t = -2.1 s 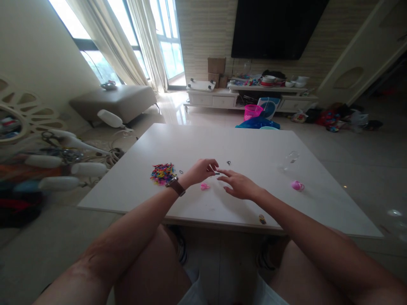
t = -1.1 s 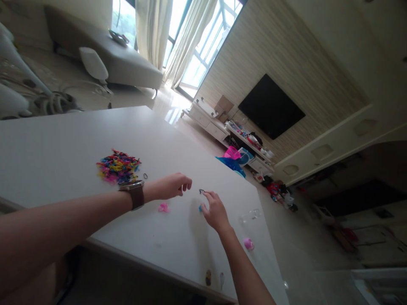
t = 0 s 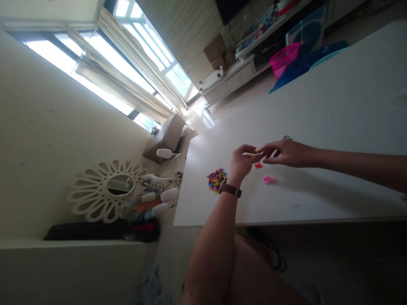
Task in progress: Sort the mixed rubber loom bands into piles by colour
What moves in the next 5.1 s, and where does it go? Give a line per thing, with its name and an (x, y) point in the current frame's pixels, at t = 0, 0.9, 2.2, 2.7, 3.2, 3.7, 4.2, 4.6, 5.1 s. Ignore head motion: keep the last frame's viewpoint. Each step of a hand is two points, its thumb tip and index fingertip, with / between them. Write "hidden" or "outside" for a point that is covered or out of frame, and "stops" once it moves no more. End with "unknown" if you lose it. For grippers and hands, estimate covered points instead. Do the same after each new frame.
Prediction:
left hand: (265, 156)/(256, 151) (265, 152)/(257, 150) (249, 154)/(245, 153) (248, 152)/(247, 150) (251, 153)/(252, 149) (237, 154)/(237, 151) (235, 176)/(237, 171) (232, 177)/(234, 172) (231, 179)/(233, 173)
right hand: (262, 162)/(258, 157) (281, 151)/(284, 152) (303, 139)/(301, 141) (301, 150)/(301, 153) (300, 156)/(300, 157) (302, 157)/(302, 159) (305, 153)/(302, 157) (310, 147)/(307, 151) (310, 145)/(307, 150)

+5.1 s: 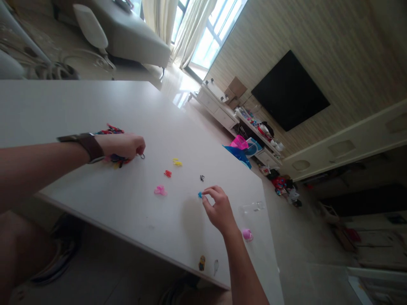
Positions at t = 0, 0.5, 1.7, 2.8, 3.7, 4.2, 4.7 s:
black loom band: (142, 157) (142, 157) (142, 157) (141, 158) (176, 182) (194, 176) (201, 180)
left hand: (127, 158)/(138, 156) (134, 152)/(136, 148) (132, 154)/(145, 154) (133, 157)/(138, 157) (173, 177)/(170, 180) (171, 166)/(170, 166) (148, 147)/(148, 148)
right hand: (204, 197)/(200, 198) (204, 196)/(200, 197) (201, 198)/(199, 198) (196, 199)/(193, 201) (174, 201)/(168, 185) (189, 192)/(188, 179) (199, 188)/(200, 180)

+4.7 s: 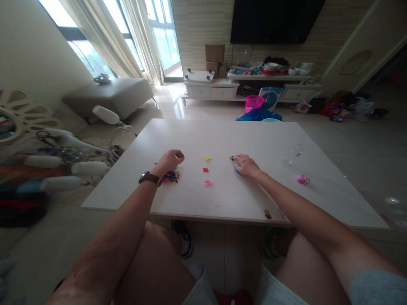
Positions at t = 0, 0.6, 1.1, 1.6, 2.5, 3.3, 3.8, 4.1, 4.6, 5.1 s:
black loom band: hidden hidden hidden (183, 168) (216, 168) (221, 165) (231, 159) (233, 159) hidden hidden
left hand: (183, 160)/(184, 160) (176, 169)/(178, 167) (175, 174)/(177, 172) (181, 169)/(180, 170) (215, 169)/(216, 169) (213, 165)/(215, 165) (202, 159)/(204, 159) (201, 159)/(203, 160) (202, 158)/(204, 158) (195, 157)/(197, 156)
right hand: (236, 165)/(233, 159) (247, 180)/(244, 175) (245, 183)/(244, 175) (245, 183)/(244, 176) (228, 185)/(217, 168) (230, 178)/(220, 164) (234, 167)/(231, 158) (236, 163)/(234, 156) (236, 188)/(228, 181) (237, 189)/(229, 183)

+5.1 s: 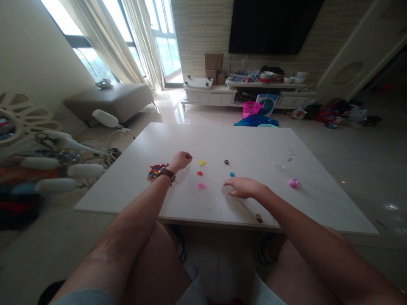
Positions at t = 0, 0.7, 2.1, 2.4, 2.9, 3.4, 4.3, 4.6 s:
red loom band: hidden (176, 179) (201, 172) (200, 173) hidden hidden hidden hidden
left hand: (190, 161)/(192, 160) (173, 183)/(176, 180) (201, 171)/(202, 171) (198, 165)/(198, 165) (200, 165)/(200, 162) (202, 170)/(203, 165) (170, 174)/(172, 172) (167, 180)/(169, 177)

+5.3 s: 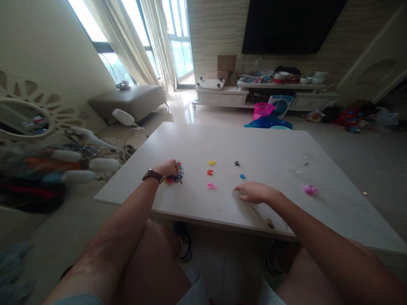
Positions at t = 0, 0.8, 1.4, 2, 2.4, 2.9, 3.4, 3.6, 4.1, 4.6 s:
black loom band: hidden hidden (208, 168) (228, 173) (226, 174) (238, 167) (237, 164) hidden hidden hidden
left hand: (175, 176)/(177, 175) (181, 174)/(184, 172) (205, 173)/(208, 170) (225, 175)/(230, 173) (223, 176)/(227, 174) (219, 173)/(224, 171) (219, 173)/(222, 171) (221, 174)/(222, 171) (221, 173)/(224, 171) (219, 171)/(221, 169)
right hand: (241, 198)/(235, 192) (240, 197)/(234, 192) (238, 194)/(231, 187) (236, 188)/(227, 179) (235, 190)/(224, 179) (243, 182)/(237, 176) (247, 184)/(244, 180) (246, 181)/(243, 179) (235, 188)/(223, 178) (238, 179)/(230, 169)

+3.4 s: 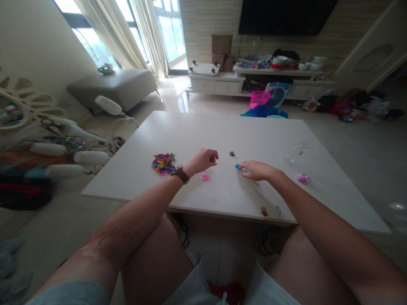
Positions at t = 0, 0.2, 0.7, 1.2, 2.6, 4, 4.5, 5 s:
left hand: (215, 164)/(217, 162) (216, 164)/(217, 161) (216, 164)/(220, 162) (214, 162)/(216, 159) (165, 159)/(166, 156) stops
right hand: (242, 174)/(239, 171) (242, 171)/(239, 169) (230, 178)/(219, 168) (233, 169)/(226, 160) (234, 185)/(227, 182) stops

